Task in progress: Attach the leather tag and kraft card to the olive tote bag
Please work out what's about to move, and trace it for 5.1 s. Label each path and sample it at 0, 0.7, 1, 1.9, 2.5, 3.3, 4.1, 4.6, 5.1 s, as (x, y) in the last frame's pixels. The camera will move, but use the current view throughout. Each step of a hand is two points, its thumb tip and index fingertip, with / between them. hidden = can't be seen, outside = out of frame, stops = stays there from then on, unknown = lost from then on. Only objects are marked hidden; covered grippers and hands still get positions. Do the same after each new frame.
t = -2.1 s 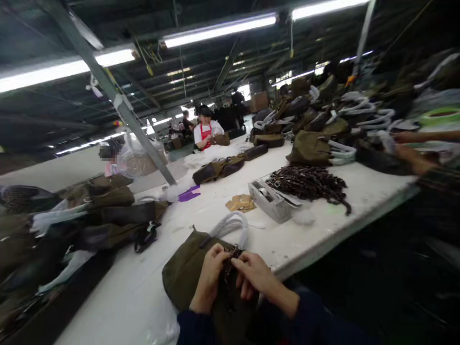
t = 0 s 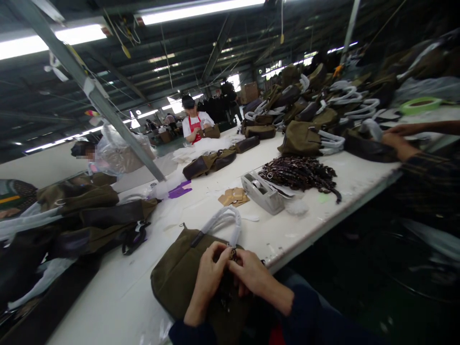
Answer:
thin white plastic fastener: hidden hidden hidden (294, 213) (305, 248) (239, 251) (248, 255) (235, 257) (234, 256)
left hand: (232, 250)/(232, 253) (232, 258)/(229, 255) (234, 255)/(230, 256) (232, 255)/(228, 255) (230, 256)/(231, 252) (232, 259)/(234, 262) (230, 262)/(225, 255) stops
right hand: (227, 263)/(226, 265) (233, 257)/(231, 250) (235, 261)/(230, 252) (299, 214)/(303, 219) (306, 248)/(311, 262) (240, 256)/(242, 260) (247, 252)/(250, 253) (242, 262)/(244, 267) (241, 261)/(242, 266)

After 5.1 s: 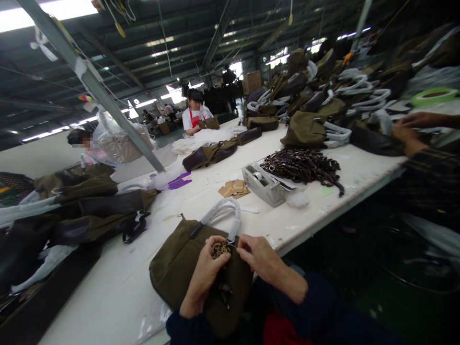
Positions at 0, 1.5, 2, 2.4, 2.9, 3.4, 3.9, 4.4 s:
olive tote bag: (197, 270) (197, 270) (197, 270) (197, 270) (197, 270) (201, 276) (205, 277) (205, 277)
dark braided leather tag with metal clasp: (221, 265) (226, 261) (228, 259) (229, 262) (225, 264) (226, 267) (231, 264) (233, 262)
thin white plastic fastener: (234, 246) (230, 241) (231, 238) (228, 239) (227, 240) (229, 239) (234, 233) (230, 234)
left hand: (229, 255)/(226, 243) (230, 247)/(228, 241) (231, 248)/(229, 242) (227, 246)/(227, 245) (222, 241)/(226, 245) (231, 245)/(227, 246) (227, 235)/(226, 238) (228, 240)/(224, 234)
right hand: (241, 251)/(242, 256) (233, 244)/(234, 247) (238, 243)/(235, 244) (240, 245)/(235, 246) (239, 244)/(234, 244) (234, 243)/(233, 245) (241, 239)/(234, 236) (233, 234)/(236, 236)

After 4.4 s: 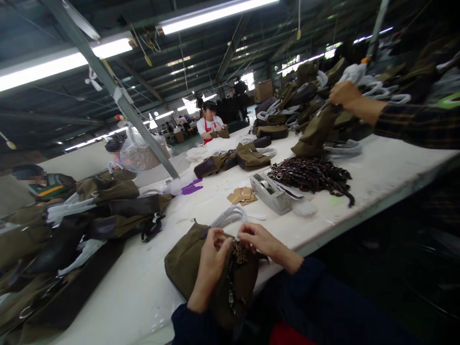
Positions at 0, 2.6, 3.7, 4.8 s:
dark braided leather tag with metal clasp: (236, 263) (249, 254) (249, 255) (247, 259)
thin white plastic fastener: (235, 237) (246, 241) (244, 242) (240, 243)
left hand: (233, 241)/(229, 237) (241, 244)/(239, 247) (243, 244)/(244, 246) (241, 244)/(239, 248)
right hand: (238, 236)/(241, 239) (245, 237)/(252, 240) (248, 238)/(245, 238) (243, 241)/(244, 244)

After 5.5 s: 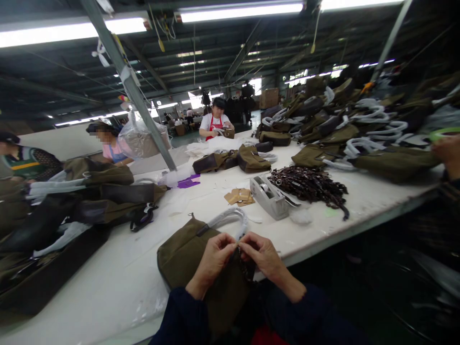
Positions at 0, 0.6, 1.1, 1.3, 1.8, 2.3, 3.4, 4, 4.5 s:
dark braided leather tag with metal clasp: (244, 261) (244, 254) (232, 261) (230, 261) (224, 260) (225, 258) (224, 264) stops
left hand: (239, 245)/(236, 249) (245, 258)/(235, 254) (234, 256)/(234, 255) (235, 255)/(236, 257) (230, 246)/(231, 256) (232, 241)/(226, 245) (228, 256)/(224, 265) stops
right hand: (239, 244)/(240, 249) (256, 252)/(248, 239) (253, 241)/(251, 242) (243, 245)/(244, 248) (238, 257)/(236, 257) (233, 261)/(231, 261) (247, 234)/(250, 228) (240, 235)/(241, 241) (240, 238)/(241, 243)

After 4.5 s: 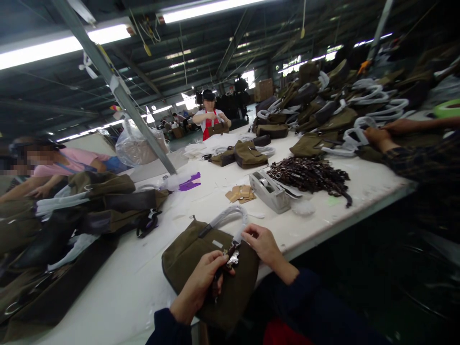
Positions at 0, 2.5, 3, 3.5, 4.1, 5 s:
dark braided leather tag with metal clasp: (226, 264) (225, 261) (224, 249) (223, 240) (229, 264) (233, 268)
white tissue paper sheet: hidden (184, 243) (241, 296) (232, 307) (229, 297) (230, 296)
left hand: (230, 254)/(227, 264) (225, 254)/(229, 266) (228, 241)/(223, 254) (240, 229)/(231, 241) (235, 249)/(233, 263) (238, 256)/(232, 263)
right hand: (241, 236)/(243, 241) (183, 202)/(187, 204) (249, 276)/(250, 280) (249, 276)/(245, 279) (242, 253)/(247, 263) (224, 243)/(230, 236)

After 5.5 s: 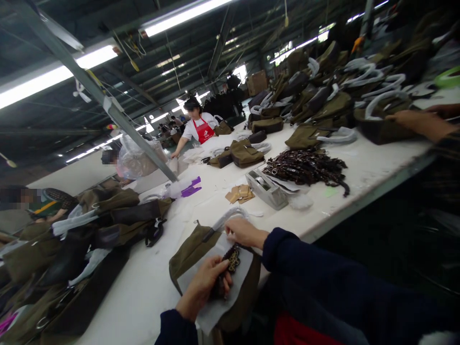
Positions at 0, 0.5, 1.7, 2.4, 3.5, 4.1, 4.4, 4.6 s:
white tissue paper sheet: (218, 285) (207, 276) (201, 274) (200, 268) (199, 268) (195, 273) stops
left hand: (232, 259)/(226, 266) (232, 265)/(229, 256) (224, 266)/(233, 256) (228, 262)/(234, 253) (228, 259)/(231, 254) (223, 256)/(225, 251) (224, 254)/(228, 258) (225, 254)/(228, 259)
right hand: (228, 240)/(229, 237) (232, 254)/(228, 254) (229, 251)/(231, 254) (231, 251)/(231, 252) (226, 243)/(223, 244) (229, 250)/(231, 253) (231, 250)/(228, 250) (237, 258)/(230, 255)

